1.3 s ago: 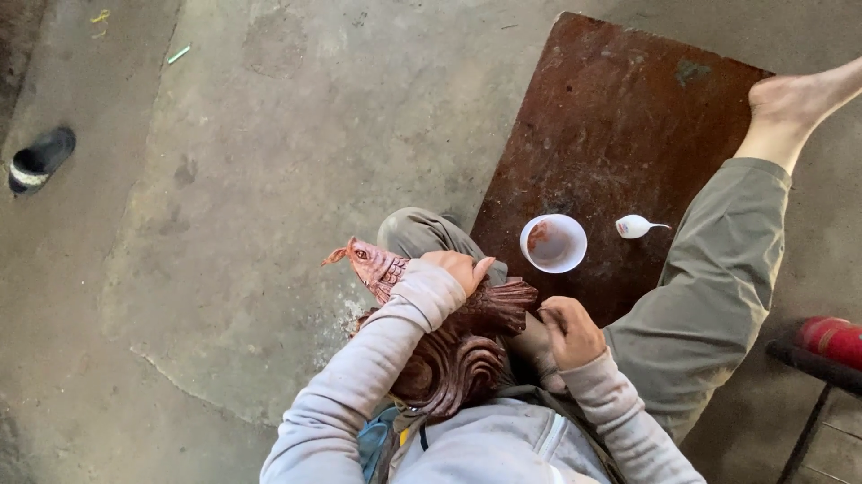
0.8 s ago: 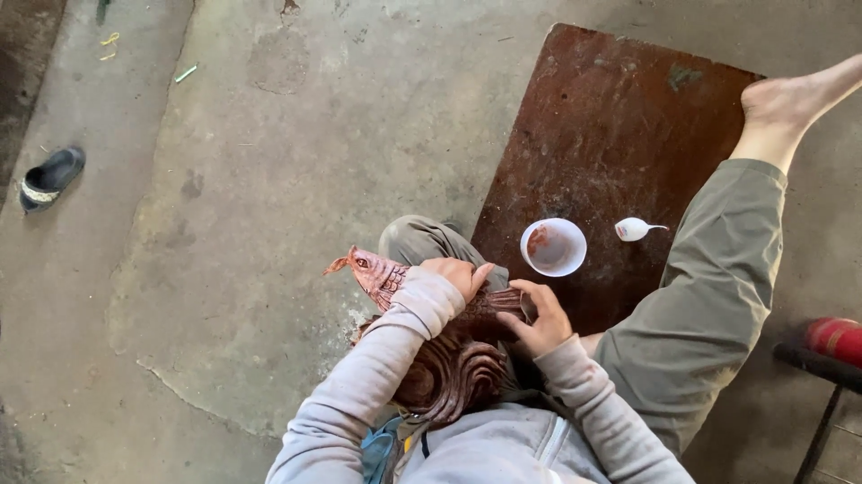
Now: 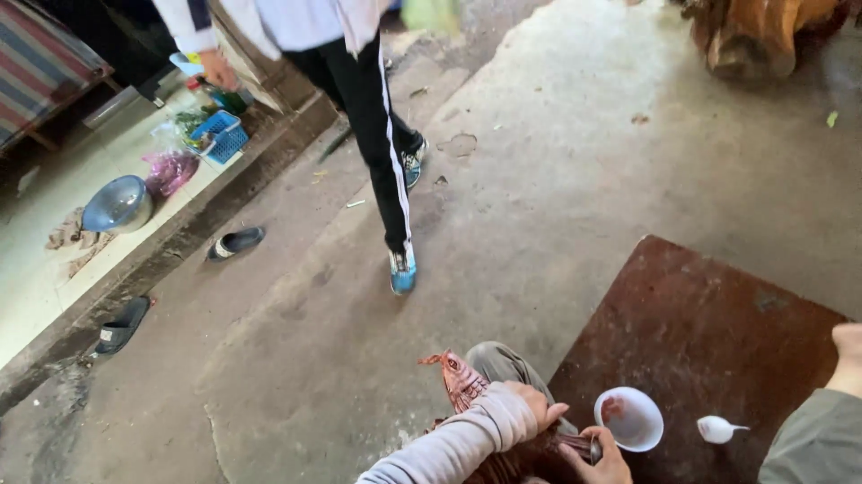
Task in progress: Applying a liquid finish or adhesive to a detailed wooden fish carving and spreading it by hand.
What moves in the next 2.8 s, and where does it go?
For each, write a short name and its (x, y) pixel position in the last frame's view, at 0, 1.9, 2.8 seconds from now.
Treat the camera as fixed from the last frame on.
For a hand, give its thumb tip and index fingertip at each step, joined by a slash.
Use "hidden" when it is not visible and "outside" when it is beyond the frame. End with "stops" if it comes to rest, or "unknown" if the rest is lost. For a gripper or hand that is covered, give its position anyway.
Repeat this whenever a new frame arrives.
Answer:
wooden fish carving: (496, 441) (488, 399) (497, 415)
left hand: (562, 408)/(531, 415) (562, 393)/(540, 390) (562, 397)/(537, 404)
right hand: (561, 450)/(582, 436) (595, 367)/(590, 353) (518, 277)/(509, 284)

